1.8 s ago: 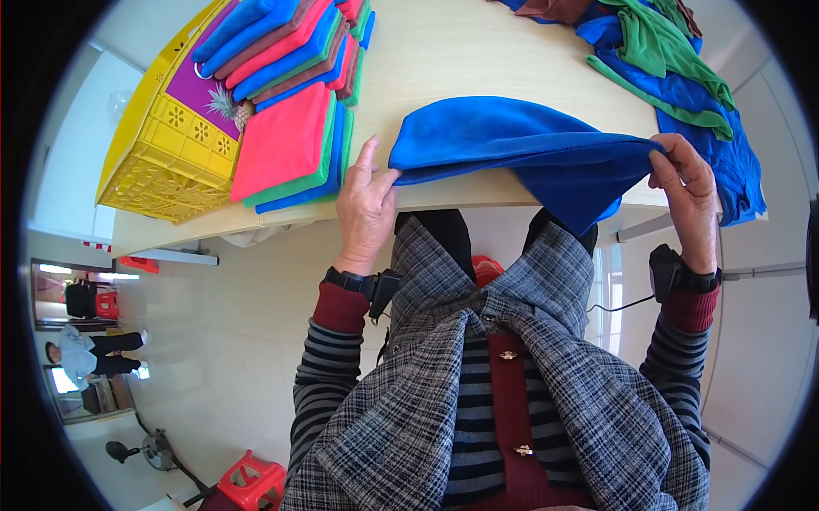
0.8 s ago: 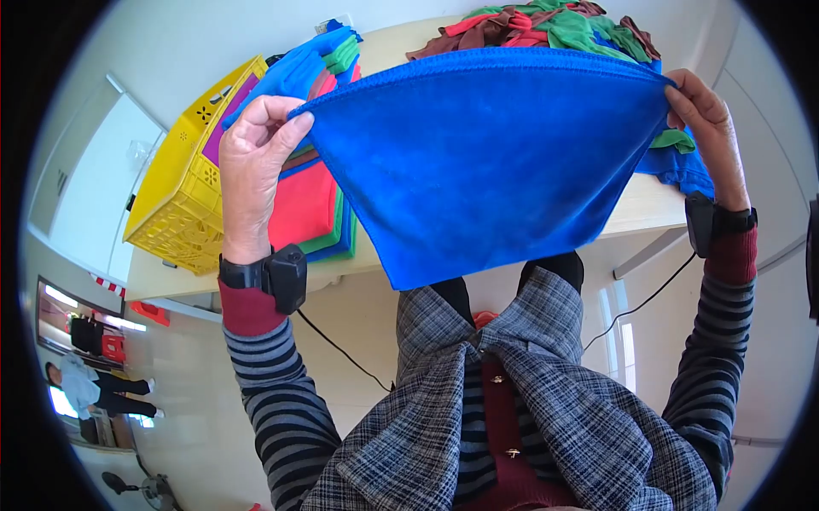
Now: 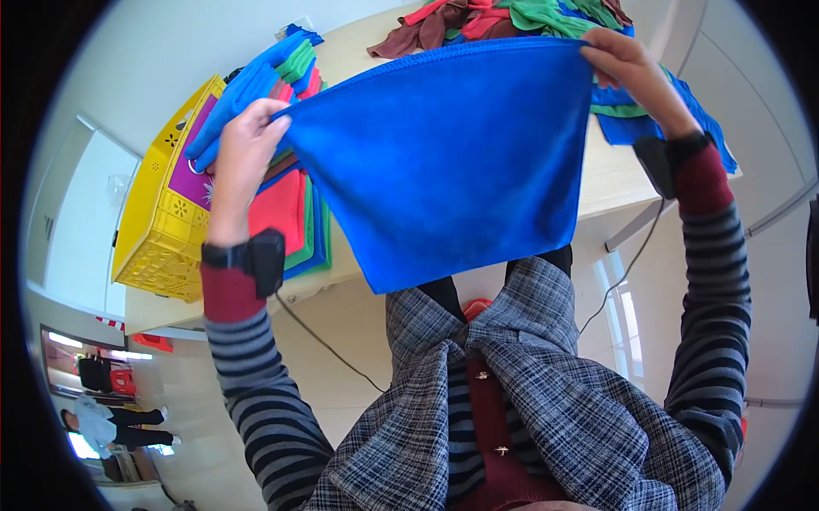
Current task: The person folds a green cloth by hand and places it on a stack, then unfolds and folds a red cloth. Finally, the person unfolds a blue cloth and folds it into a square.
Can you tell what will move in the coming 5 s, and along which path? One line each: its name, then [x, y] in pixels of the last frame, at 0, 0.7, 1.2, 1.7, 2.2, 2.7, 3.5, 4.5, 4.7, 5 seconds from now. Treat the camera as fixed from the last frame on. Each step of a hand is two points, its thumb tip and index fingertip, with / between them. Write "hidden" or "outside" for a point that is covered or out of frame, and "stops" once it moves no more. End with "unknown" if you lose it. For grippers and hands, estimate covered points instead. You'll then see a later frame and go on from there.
blue cloth: [454, 160] [461, 144] [453, 151] [443, 166] [454, 173] [454, 174] [468, 178] [454, 183] [447, 174] [455, 174]
left hand: [288, 120]/[291, 111] [399, 209]/[400, 206] [387, 226]/[389, 220] [365, 243]/[368, 234] [393, 240]/[391, 224] [447, 220]/[444, 188] [460, 145]/[448, 122] [398, 148]/[379, 131] [414, 169]/[395, 148] [410, 184]/[391, 163]
right hand: [588, 52]/[576, 43] [585, 170]/[583, 168] [584, 179]/[579, 173] [565, 209]/[563, 204] [541, 192]/[537, 183] [475, 149]/[475, 125] [475, 129]/[473, 104] [498, 135]/[504, 108] [447, 191]/[450, 156] [465, 188]/[476, 156]

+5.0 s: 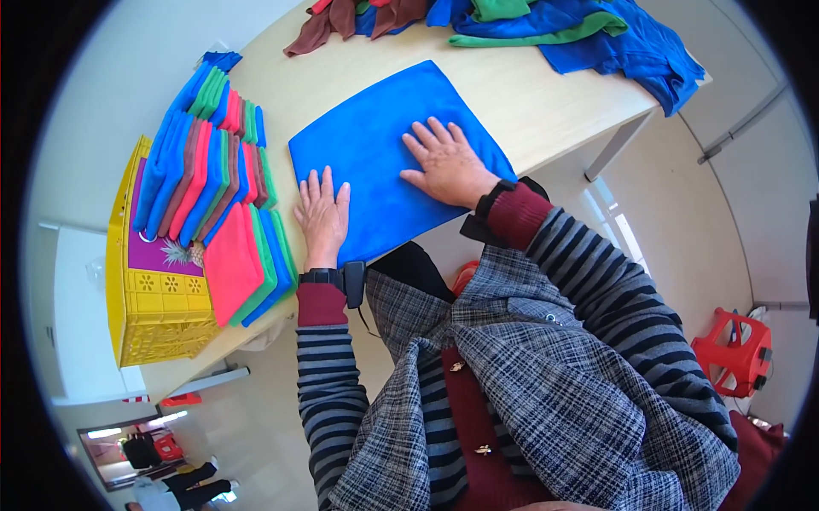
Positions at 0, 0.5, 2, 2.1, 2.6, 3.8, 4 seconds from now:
left hand: [348, 186]/[324, 169] [346, 191]/[323, 172] [378, 160]/[360, 144] [368, 162]/[350, 146] [336, 157]/[312, 140] [336, 167]/[313, 155] [368, 185]/[345, 165]
right hand: [404, 172]/[407, 134] [474, 137]/[477, 103] [410, 151]/[389, 131] [443, 130]/[423, 108] [420, 121]/[408, 89] [415, 125]/[411, 91] [388, 195]/[381, 155]

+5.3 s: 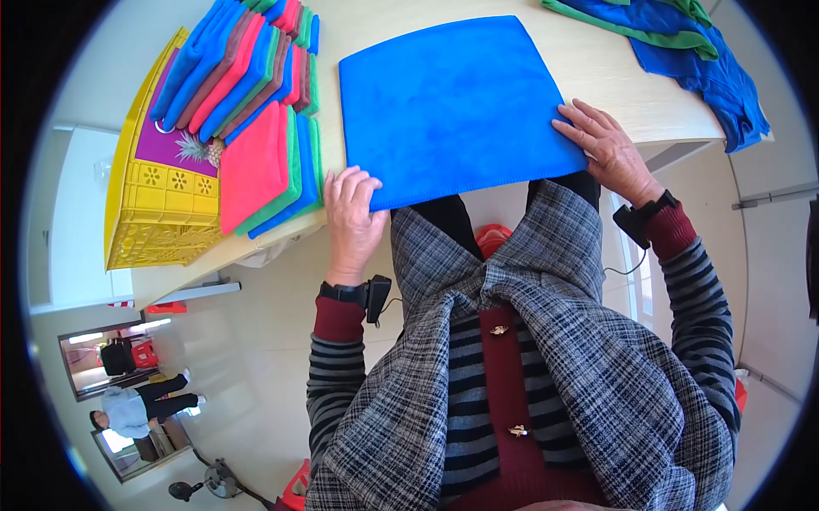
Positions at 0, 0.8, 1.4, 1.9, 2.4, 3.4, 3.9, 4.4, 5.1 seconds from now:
blue cloth: [454, 112] [447, 87] [444, 85] [451, 107] [447, 106] [439, 117] stops
left hand: [379, 202]/[376, 182] [352, 89]/[343, 90] [359, 128]/[329, 113] [361, 159]/[338, 138] [361, 161]/[351, 146] [448, 174]/[419, 139] unknown
right hand: [580, 150]/[553, 119] [534, 49]/[538, 57] [547, 86]/[550, 72] [567, 99]/[565, 80] [569, 99]/[567, 83] [583, 85]/[582, 74] [583, 84]/[582, 75] [584, 84]/[583, 76] [582, 87]/[583, 83]

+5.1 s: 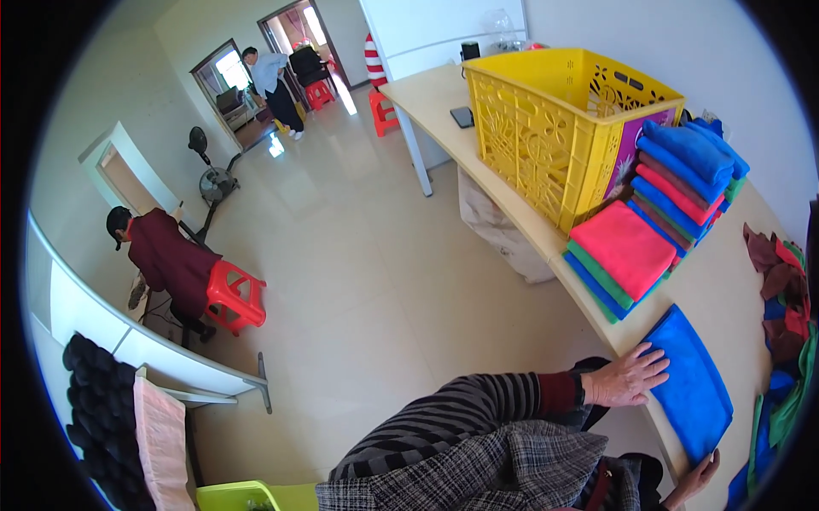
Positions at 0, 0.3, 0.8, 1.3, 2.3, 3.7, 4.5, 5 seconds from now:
right hand: [713, 452]/[714, 450] [713, 453]/[714, 450] [713, 456]/[714, 452] [713, 456]/[717, 449] [709, 458]/[716, 450] [696, 474]/[697, 460] [687, 407]/[705, 394] [718, 418]/[723, 406]

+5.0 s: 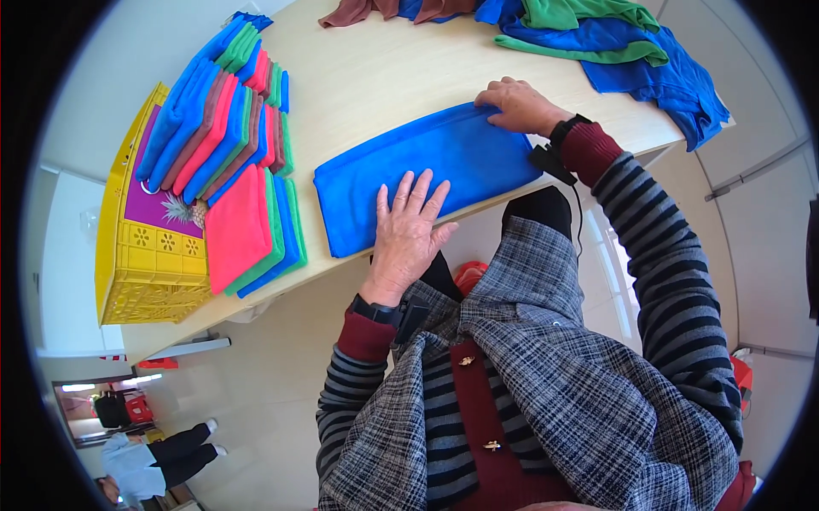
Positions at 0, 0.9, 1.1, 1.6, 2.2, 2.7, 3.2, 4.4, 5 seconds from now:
blue cloth: [426, 170] [414, 164] [412, 164] [409, 164] [423, 159] [416, 160] [423, 156] [419, 165] [416, 164]
left hand: [453, 226]/[444, 185] [461, 191]/[448, 157] [447, 177]/[431, 147] [384, 179]/[357, 158] [425, 163]/[404, 138] [404, 174]/[379, 150] [379, 178]/[355, 159] [402, 204]/[378, 178] [338, 224]/[324, 202]
right hand: [491, 113]/[480, 103] [481, 141]/[473, 113] [477, 143]/[473, 112] unknown

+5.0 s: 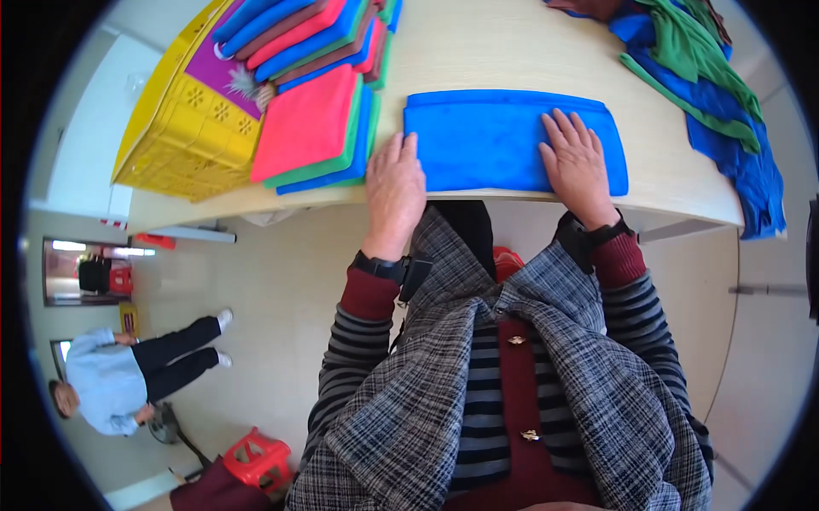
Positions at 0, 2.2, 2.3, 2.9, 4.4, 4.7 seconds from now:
blue cloth: [514, 142] [525, 135] [529, 136] [555, 142] [552, 148] [552, 142]
left hand: [419, 164]/[414, 137] [489, 66]/[488, 65] [499, 65]/[498, 65] [583, 128]/[566, 129] [525, 152]/[519, 113] [514, 122]/[498, 88]
right hand: [547, 145]/[551, 116] [480, 224]/[499, 166] [483, 232]/[501, 175] [492, 242]/[495, 208] unknown

